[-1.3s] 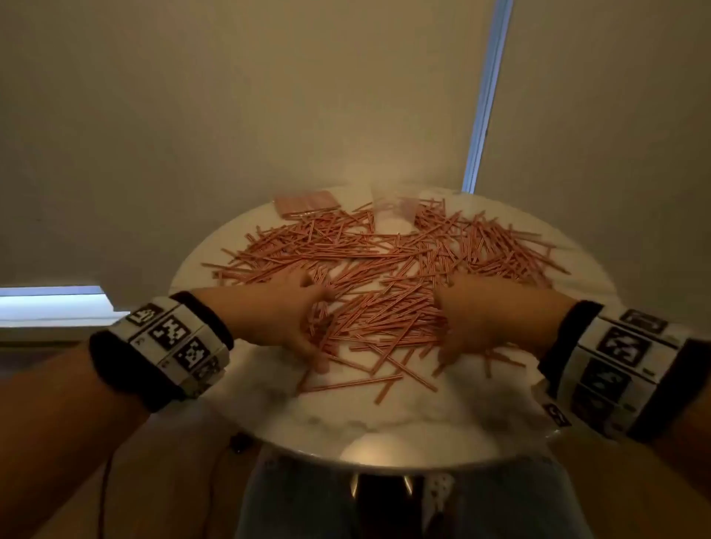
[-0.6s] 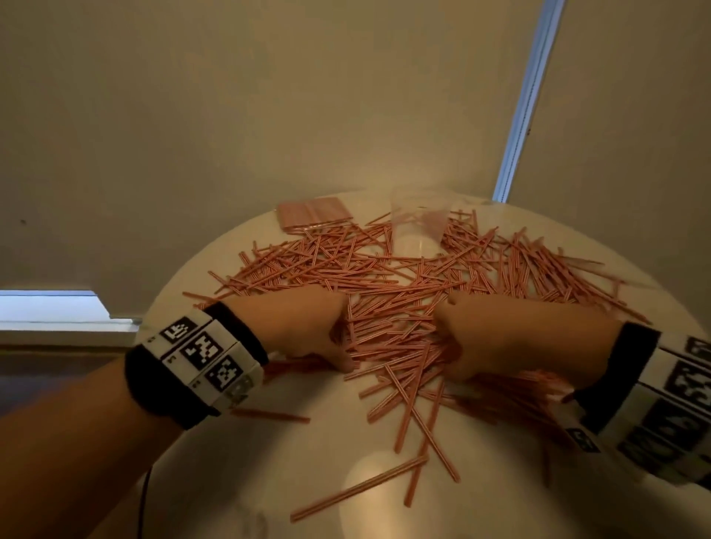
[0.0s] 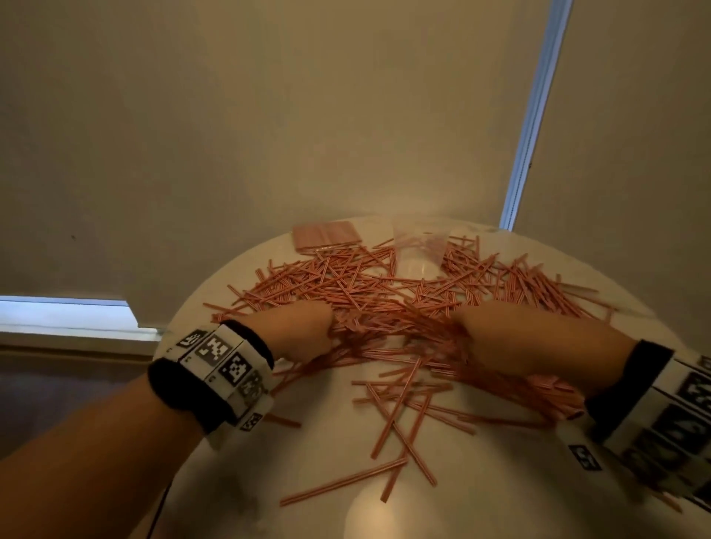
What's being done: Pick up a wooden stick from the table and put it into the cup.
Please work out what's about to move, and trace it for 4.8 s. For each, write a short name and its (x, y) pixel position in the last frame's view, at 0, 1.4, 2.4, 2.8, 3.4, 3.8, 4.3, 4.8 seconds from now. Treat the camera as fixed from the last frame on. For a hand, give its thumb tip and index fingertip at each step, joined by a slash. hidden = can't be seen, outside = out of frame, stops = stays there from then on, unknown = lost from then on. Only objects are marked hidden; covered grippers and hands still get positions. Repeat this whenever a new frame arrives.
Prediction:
bunch of red sticks: (391, 328) (328, 238) (407, 230) (359, 202) (408, 235) (402, 240) (417, 221) (408, 221)
left hand: (332, 337)/(321, 343) (313, 210)/(324, 213) (412, 203)/(428, 219) (350, 165)/(370, 190) (442, 231)/(427, 247) (429, 259)/(422, 240) (397, 184)/(409, 217) (394, 183)/(396, 214)
right hand: (461, 337)/(452, 338) (386, 269)/(389, 275) (427, 175)/(410, 191) (377, 258)/(386, 260) (426, 169)/(416, 186) (395, 213)/(405, 234) (448, 180)/(454, 216) (429, 183)/(444, 216)

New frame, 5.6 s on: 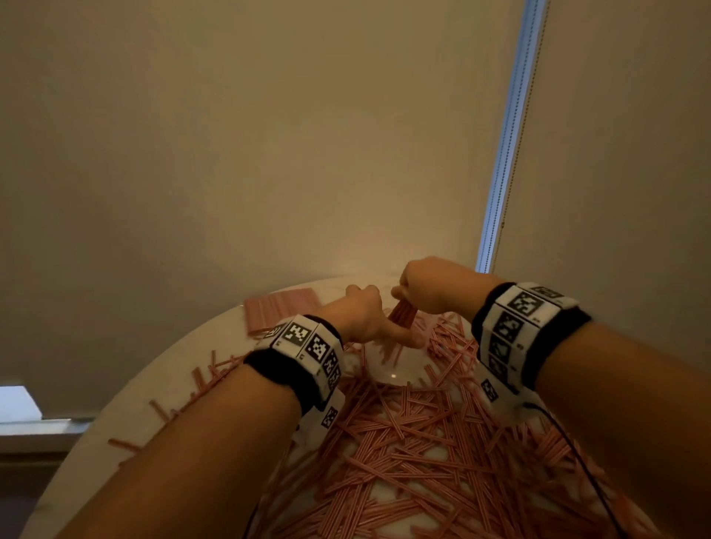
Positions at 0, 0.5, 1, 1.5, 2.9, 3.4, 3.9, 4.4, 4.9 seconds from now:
bunch of red sticks: (400, 325) (392, 370) stops
bunch of red sticks: hidden hidden (391, 491) (373, 454) (347, 380) (266, 354) (287, 350) (329, 341) (350, 378)
left hand: (424, 341)/(375, 296) (356, 451)/(309, 436) (349, 532)/(318, 508) (297, 476)/(294, 483) (345, 339)/(365, 369) (260, 318)/(274, 322) (272, 288)/(305, 327) (352, 328)/(352, 357) (391, 410)/(375, 400)
right hand: (391, 287)/(415, 295) (387, 366)/(425, 367) (431, 523)/(468, 503) (453, 481)/(466, 493) (345, 415)/(347, 413) (358, 405)/(359, 402) (316, 443)/(337, 429) (367, 325)/(373, 319) (347, 354)/(358, 369)

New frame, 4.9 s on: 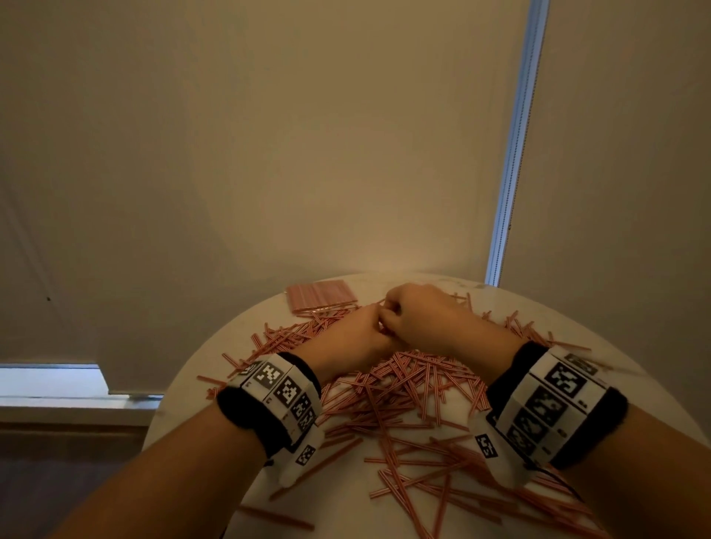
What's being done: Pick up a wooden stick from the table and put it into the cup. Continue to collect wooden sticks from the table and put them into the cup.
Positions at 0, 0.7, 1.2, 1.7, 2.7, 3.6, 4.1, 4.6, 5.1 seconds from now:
bunch of red sticks: (381, 325) (391, 309) (403, 276) (416, 295) (422, 305) (422, 305) (422, 305) hidden hidden
bunch of red sticks: hidden hidden hidden hidden hidden (359, 391) (378, 341) (406, 311) (380, 306)
left hand: (411, 345)/(399, 339) (374, 277)/(389, 308) (397, 250)/(399, 279) (437, 311)/(397, 281) (332, 391)/(302, 368) (325, 400)/(305, 387) (328, 348)/(311, 352) (333, 336)/(338, 338) (351, 301)/(359, 322)
right hand: (379, 306)/(387, 320) (412, 279)/(426, 305) (409, 243)/(429, 269) (413, 273)/(432, 275) (398, 400)/(389, 357) (409, 391)/(399, 387) (405, 350)/(394, 344) (409, 322)/(407, 328) (398, 321)/(395, 313)

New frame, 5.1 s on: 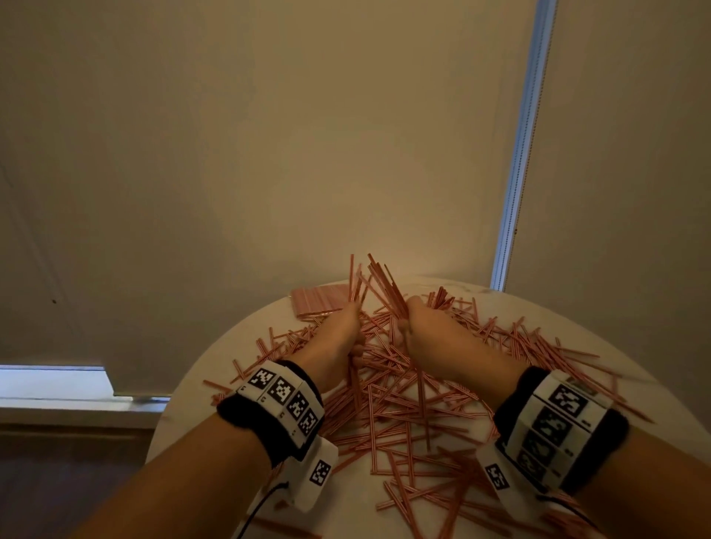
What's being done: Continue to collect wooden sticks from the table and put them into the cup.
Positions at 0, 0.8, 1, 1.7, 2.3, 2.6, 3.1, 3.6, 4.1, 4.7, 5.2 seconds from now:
bunch of red sticks: (387, 311) (341, 290) (375, 290) (357, 281) (403, 310) (370, 309) (358, 287) (389, 311) (429, 269) (428, 312) (431, 310)
left hand: (357, 305)/(365, 327) (345, 281)/(360, 298) (377, 280)/(393, 292) (371, 261)/(372, 292) (427, 309)/(415, 331) (390, 264)/(394, 290) (352, 248)/(365, 267) (383, 276)/(379, 294) (402, 242)/(393, 271) (445, 312)/(403, 284) (416, 330)/(373, 301)
right hand: (405, 326)/(402, 318) (396, 311)/(386, 309) (390, 277)/(382, 272) (375, 356)/(372, 356) (389, 255)/(388, 284) (394, 276)/(390, 291) (371, 326)/(370, 332) (399, 327)/(405, 335) (438, 238)/(447, 256) (417, 296)/(424, 298) (417, 278)/(434, 284)

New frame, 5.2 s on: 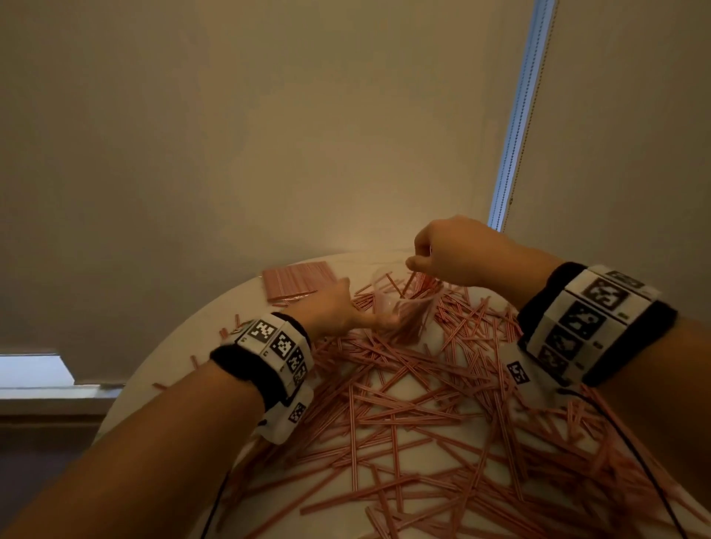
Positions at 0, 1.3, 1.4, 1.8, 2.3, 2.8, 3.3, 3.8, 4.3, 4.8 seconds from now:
bunch of red sticks: hidden (352, 361) (353, 356) (364, 327) (343, 324) (311, 314) (318, 312) (322, 288) (379, 339) (389, 320)
left hand: (401, 324)/(352, 286) (299, 371)/(310, 377) (298, 364)/(312, 371) (330, 279)/(334, 334) (355, 285)/(362, 306) (316, 279)/(327, 288) (318, 249)/(330, 274) (346, 264)/(346, 295) (405, 339)/(393, 354) (372, 270)/(362, 277)
right hand: (402, 262)/(422, 268) (414, 360)/(417, 366) (416, 355)/(415, 358) (412, 302)/(407, 311) (354, 334)/(352, 338) (353, 368)/(357, 370) (359, 379)/(354, 393) (361, 344)/(354, 345) (370, 297)/(381, 314) (418, 274)/(436, 300)

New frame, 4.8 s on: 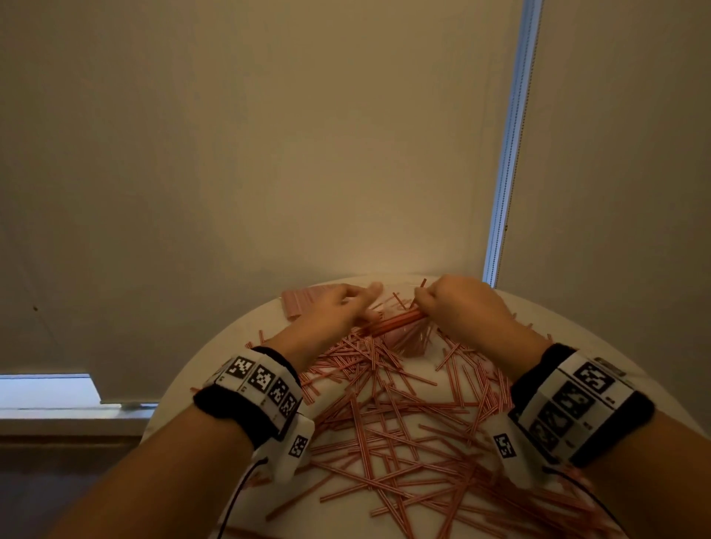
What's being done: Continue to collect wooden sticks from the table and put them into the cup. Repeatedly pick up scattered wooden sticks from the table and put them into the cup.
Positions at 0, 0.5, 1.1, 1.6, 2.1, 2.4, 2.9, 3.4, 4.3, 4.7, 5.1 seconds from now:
bunch of red sticks: (394, 322) (406, 278) (413, 305) (413, 312) (413, 312) (413, 312) (413, 312) (413, 312) hidden hidden hidden
bunch of red sticks: hidden hidden hidden hidden (320, 353) (329, 359) (360, 380) (373, 376) (374, 338) (366, 316) (336, 299)
left hand: (381, 284)/(372, 292) (390, 252)/(390, 274) (428, 315)/(390, 282) (356, 335)/(335, 329) (291, 382)/(266, 373) (292, 369)/(293, 358) (353, 387)/(323, 385) (345, 381)/(330, 380) (333, 330)/(343, 321) (364, 277)/(374, 294) (332, 272)/(343, 271)
right hand: (419, 288)/(435, 310) (415, 248)/(432, 269) (409, 292)/(412, 294) (383, 286)/(402, 292) (362, 355)/(368, 356) (373, 364)/(368, 360) (391, 404)/(397, 386) (418, 384)/(423, 389) (384, 328)/(388, 331) (362, 308)/(359, 303) (374, 319)/(372, 311)

